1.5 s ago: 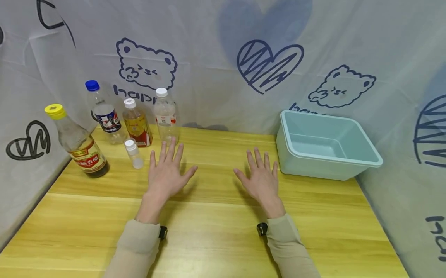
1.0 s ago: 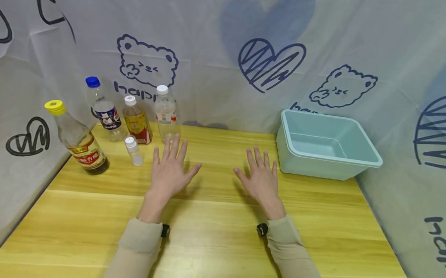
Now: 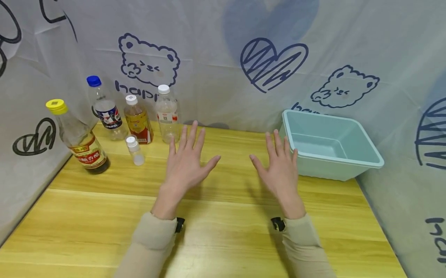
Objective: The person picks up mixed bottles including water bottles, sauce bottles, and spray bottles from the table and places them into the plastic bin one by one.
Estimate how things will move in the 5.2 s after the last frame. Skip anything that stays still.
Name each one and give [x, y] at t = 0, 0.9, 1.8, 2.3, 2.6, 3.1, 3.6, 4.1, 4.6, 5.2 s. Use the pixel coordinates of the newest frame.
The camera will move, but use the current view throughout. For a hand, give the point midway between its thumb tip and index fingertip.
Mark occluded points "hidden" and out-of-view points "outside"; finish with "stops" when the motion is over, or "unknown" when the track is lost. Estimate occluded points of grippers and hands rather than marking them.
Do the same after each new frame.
light blue plastic bin: [328, 144] [328, 144] [328, 144] [328, 144] [328, 144] [328, 144] [327, 144] [323, 146] [314, 148] [296, 148]
left hand: [211, 142] [245, 136] [282, 136] [295, 138] [297, 138] [297, 138] [295, 140] [291, 141] [282, 143] [262, 144]
right hand: [255, 144] [300, 141] [343, 141] [352, 144] [356, 146] [355, 148] [356, 150] [354, 153] [344, 155] [326, 154]

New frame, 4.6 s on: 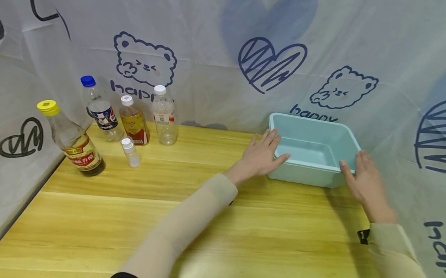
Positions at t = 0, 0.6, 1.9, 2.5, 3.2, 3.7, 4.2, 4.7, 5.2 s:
light blue plastic bin: [314, 149] [295, 149] [247, 157] [230, 161] [225, 163] stops
left hand: [281, 144] [261, 145] [209, 155] [189, 161] unknown
right hand: [343, 156] [325, 155] [289, 169] [273, 176] [271, 175] [272, 163] [267, 165] stops

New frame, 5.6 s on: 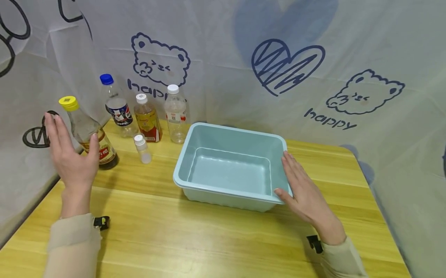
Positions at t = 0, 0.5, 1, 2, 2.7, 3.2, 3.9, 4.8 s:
yellow-capped sauce bottle: [91, 135] [91, 135] [91, 136] [90, 137] [80, 125] [86, 112] [139, 100] [214, 117]
left hand: [83, 127] [92, 127] [91, 129] [87, 129] [78, 120] [83, 106] [133, 95] [210, 109]

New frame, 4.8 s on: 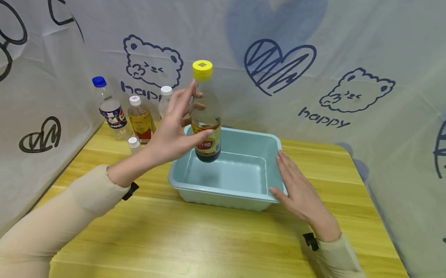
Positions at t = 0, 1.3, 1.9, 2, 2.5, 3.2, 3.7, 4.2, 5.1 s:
yellow-capped sauce bottle: [206, 117] [253, 141] [258, 144] [257, 147] [260, 151] stops
left hand: [203, 109] [254, 135] [259, 139] [258, 140] [261, 144] [260, 138] [247, 112] [215, 95] [142, 118]

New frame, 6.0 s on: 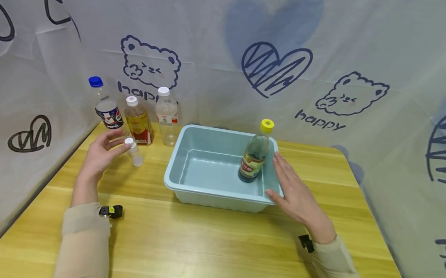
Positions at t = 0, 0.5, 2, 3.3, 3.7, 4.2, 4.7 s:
small white-capped bottle: [134, 152] [136, 152] [135, 149] [156, 126] [169, 122] [191, 129] [206, 139]
left hand: [131, 137] [135, 140] [137, 139] [157, 114] [170, 110] [190, 119] [205, 131]

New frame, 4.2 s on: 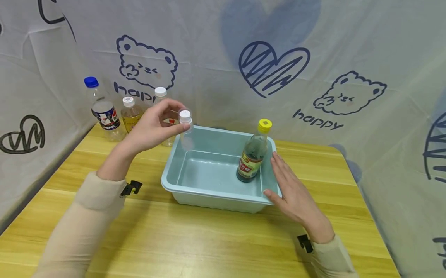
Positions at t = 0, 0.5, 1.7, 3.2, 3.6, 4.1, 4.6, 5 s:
small white-capped bottle: [187, 130] [202, 140] [224, 159] [229, 164] stops
left hand: [187, 120] [202, 131] [224, 152] [229, 156] [229, 155] [218, 135] [182, 114] [147, 106]

